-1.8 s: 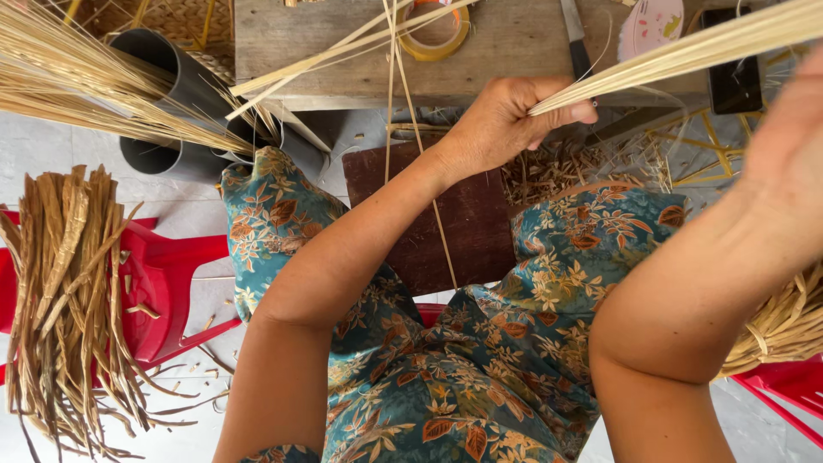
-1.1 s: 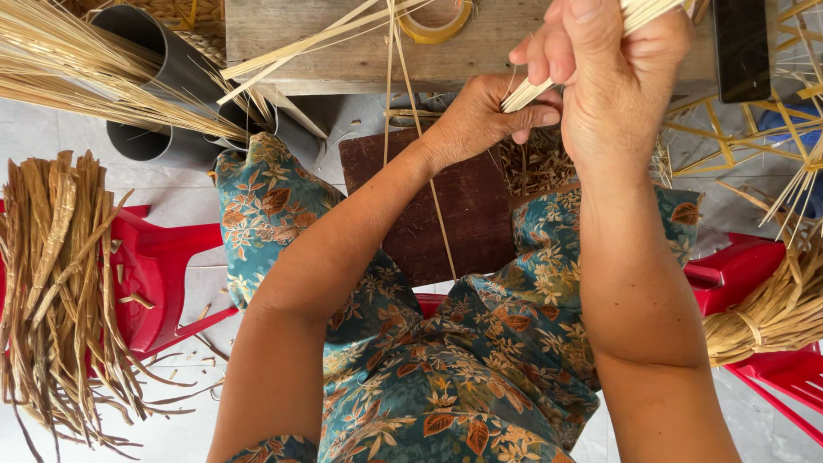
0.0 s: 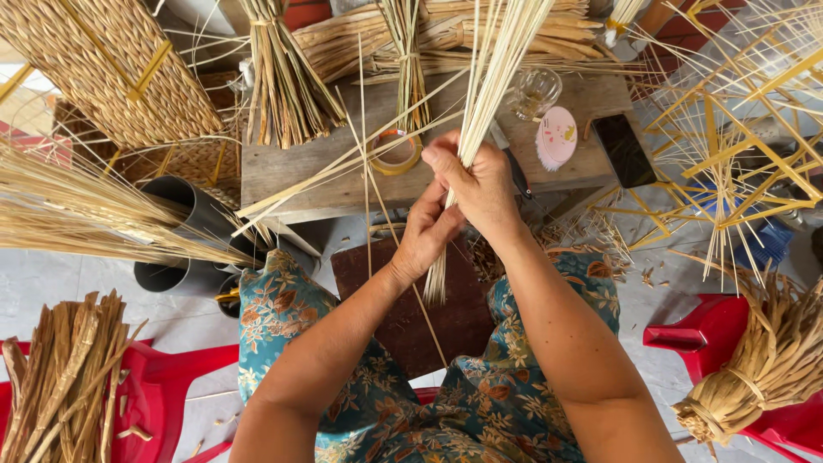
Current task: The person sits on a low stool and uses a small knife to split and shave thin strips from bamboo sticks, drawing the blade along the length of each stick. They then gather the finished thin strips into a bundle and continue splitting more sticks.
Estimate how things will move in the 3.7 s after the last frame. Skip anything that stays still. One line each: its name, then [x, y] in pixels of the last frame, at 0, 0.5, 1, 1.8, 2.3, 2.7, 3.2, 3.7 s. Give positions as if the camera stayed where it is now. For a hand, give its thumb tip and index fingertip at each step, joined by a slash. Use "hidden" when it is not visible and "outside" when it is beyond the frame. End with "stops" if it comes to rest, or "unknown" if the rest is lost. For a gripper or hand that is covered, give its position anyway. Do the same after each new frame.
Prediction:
large bundle of thin bamboo strips: [481, 109] [462, 124] [437, 142] [420, 141] [423, 137] [464, 148] [445, 144] [445, 147]
small bunch of bamboo strips: hidden hidden hidden [555, 108] [706, 194] [602, 78] [652, 86] [748, 212]
left hand: [463, 205]/[466, 189] [451, 211]/[472, 208] [433, 209]/[453, 214] [421, 201]/[438, 213] [424, 202]/[442, 214] [447, 217]/[461, 230] [437, 210]/[453, 219] [437, 207]/[449, 216]
right hand: [431, 151]/[434, 156] [443, 151]/[446, 143] [466, 126]/[463, 114] [564, 102]/[559, 110] outside/[812, 111] [559, 61]/[551, 47] [649, 50]/[636, 66] outside

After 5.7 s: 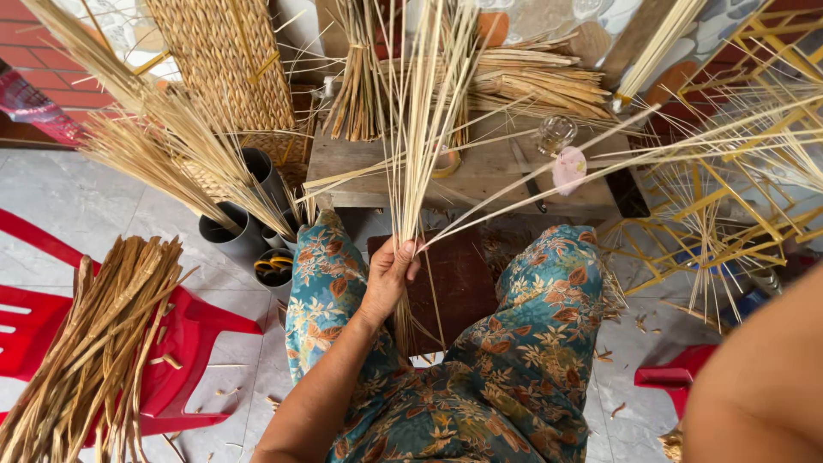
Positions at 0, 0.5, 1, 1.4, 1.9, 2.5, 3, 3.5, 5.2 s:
large bundle of thin bamboo strips: [417, 161] [396, 172] [412, 172] [424, 176] [423, 165] [425, 163] [436, 168] [434, 170] [414, 163]
small bunch of bamboo strips: hidden [706, 174] [519, 83] [524, 72] [579, 80] [659, 92] [514, 57] [520, 64] hidden
left hand: [410, 244]/[424, 248] [400, 241]/[416, 246] [413, 244]/[427, 250] [420, 241]/[434, 241] [417, 235]/[434, 230] [406, 233]/[433, 229] [411, 238]/[437, 233] [410, 239]/[436, 234] [404, 232]/[424, 231]

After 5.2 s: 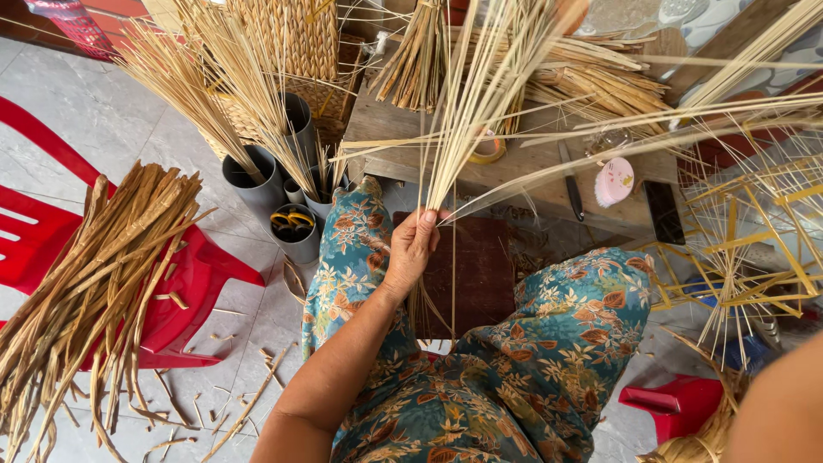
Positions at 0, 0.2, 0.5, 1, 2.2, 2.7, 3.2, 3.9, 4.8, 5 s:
large bundle of thin bamboo strips: [455, 144] [457, 145] [460, 148] [472, 157] [440, 145] [449, 110] [408, 89] [494, 123] [460, 129] [467, 131]
small bunch of bamboo strips: hidden [741, 163] [750, 84] [620, 44] hidden [793, 159] [733, 266] [622, 152] [601, 168] [619, 169]
left hand: [431, 213]/[450, 215] [430, 213]/[449, 215] [432, 217]/[450, 218] [438, 222]/[456, 221] [422, 213]/[446, 220] [467, 144]/[481, 161] [442, 109]/[457, 119] [506, 183]/[502, 188] [481, 177]/[492, 200] [488, 165]/[493, 188]

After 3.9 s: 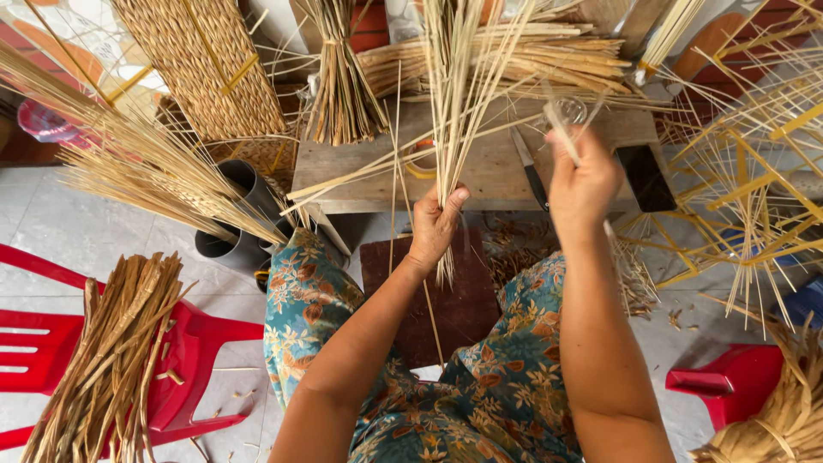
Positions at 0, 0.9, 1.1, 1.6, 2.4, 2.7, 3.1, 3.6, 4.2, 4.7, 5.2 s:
large bundle of thin bamboo strips: [453, 129] [416, 146] [426, 145] [480, 182] [489, 194] [491, 175] stops
small bunch of bamboo strips: [563, 135] [555, 153] [572, 147] [489, 193] [442, 270] [287, 124] [266, 136] [284, 120] [241, 80] [258, 93] [283, 88]
tied bundle of dried reeds: [339, 71] [339, 71] [339, 71] [339, 71] [339, 71] [339, 71] [339, 71] [339, 71] [339, 71] [320, 44] hidden
left hand: [465, 191]/[466, 195] [432, 194]/[453, 213] [440, 179]/[455, 199] [499, 200]/[488, 199] [460, 226]/[474, 247] [300, 130]/[326, 131] [287, 145]/[307, 131] [332, 139]/[349, 131] [344, 150]/[359, 139] [333, 154]/[350, 145] [357, 157]/[374, 157]
right hand: [560, 133]/[555, 137] [544, 154]/[542, 157] [567, 153]/[560, 152] [468, 191]/[484, 188] [381, 325]/[369, 314] [447, 260]/[422, 231] [472, 205]/[441, 208] [439, 201]/[428, 195] [351, 71]/[398, 33] [359, 40]/[368, 25] [634, 12]/outside

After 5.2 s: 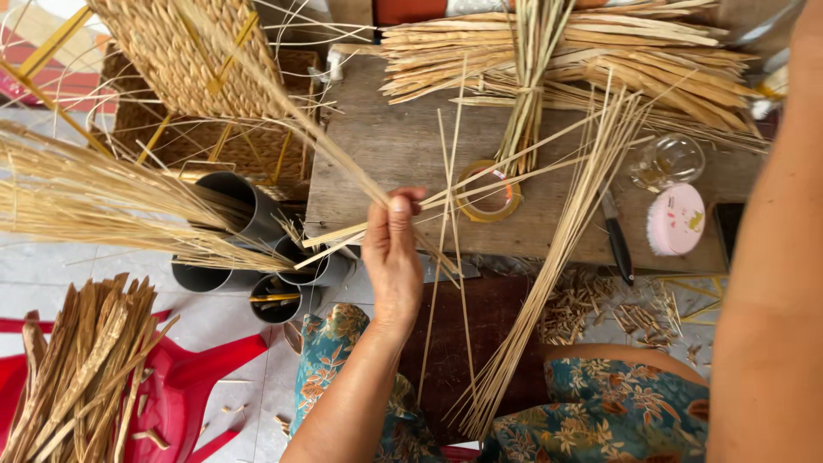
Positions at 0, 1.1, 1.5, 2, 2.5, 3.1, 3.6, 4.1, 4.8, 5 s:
small bunch of bamboo strips: [321, 141] [352, 85] [291, 120] [304, 127] [362, 147] [395, 154] stops
black-handled knife: [612, 221] [612, 221] [612, 221] [612, 221] [612, 221] [612, 221] [609, 212] [636, 219] [621, 240] [534, 250]
single bamboo stick: [458, 251] [458, 251] [458, 251] [458, 251] [458, 251] [458, 251] [458, 251] [502, 274] [387, 237] [263, 263]
left hand: [400, 203]/[419, 198] [484, 178]/[469, 163] [449, 177]/[454, 169] [426, 181]/[433, 168] [417, 172]/[428, 161] [485, 223]/[481, 216] [488, 285]/[471, 278] [491, 276]/[482, 275] [369, 200]/[376, 187] [247, 216]/[260, 200]
right hand: [768, 21]/[773, 2] [396, 90]/[382, 93] [346, 116]/[340, 116] [394, 127]/[381, 126] [463, 116]/[461, 112] [571, 155]/[567, 150] [593, 229]/[620, 232] [622, 213]/[641, 221] [568, 229]/[562, 217] [508, 245]/[502, 240]

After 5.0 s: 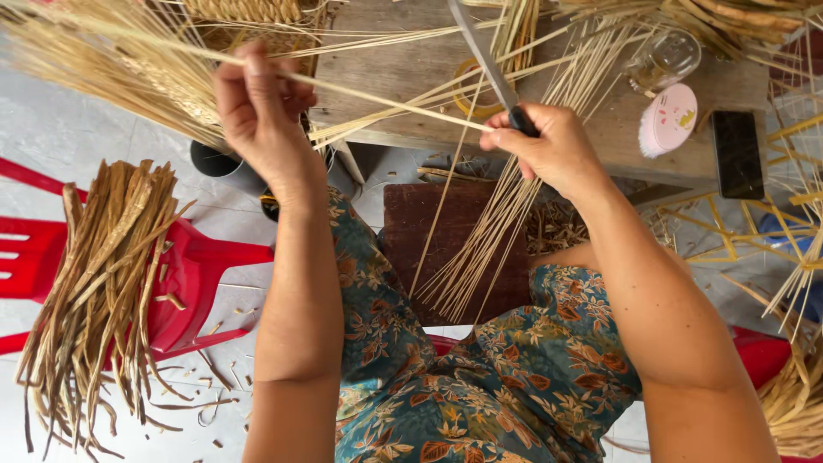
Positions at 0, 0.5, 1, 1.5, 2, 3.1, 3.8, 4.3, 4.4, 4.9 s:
black-handled knife: [507, 100] [536, 97] [465, 238] [521, 246] outside outside outside outside outside outside
single bamboo stick: [257, 67] [275, 299] [314, 415] outside outside hidden hidden hidden hidden hidden
left hand: [250, 60]/[262, 50] [299, 248]/[332, 244] [471, 263]/[457, 230] [439, 282]/[443, 259] [410, 367]/[422, 344] [414, 429]/[419, 409] [416, 431]/[419, 415] [415, 437]/[418, 422] [417, 439]/[417, 423] [422, 434]/[422, 419]
right hand: [495, 133]/[491, 131] [530, 114]/[532, 111] [485, 224]/[486, 222] [552, 216]/[534, 176] [516, 419]/[478, 322] [504, 444]/[453, 386] [500, 454]/[448, 401] [498, 460]/[450, 412] [493, 452]/[450, 407] [491, 437]/[455, 404]

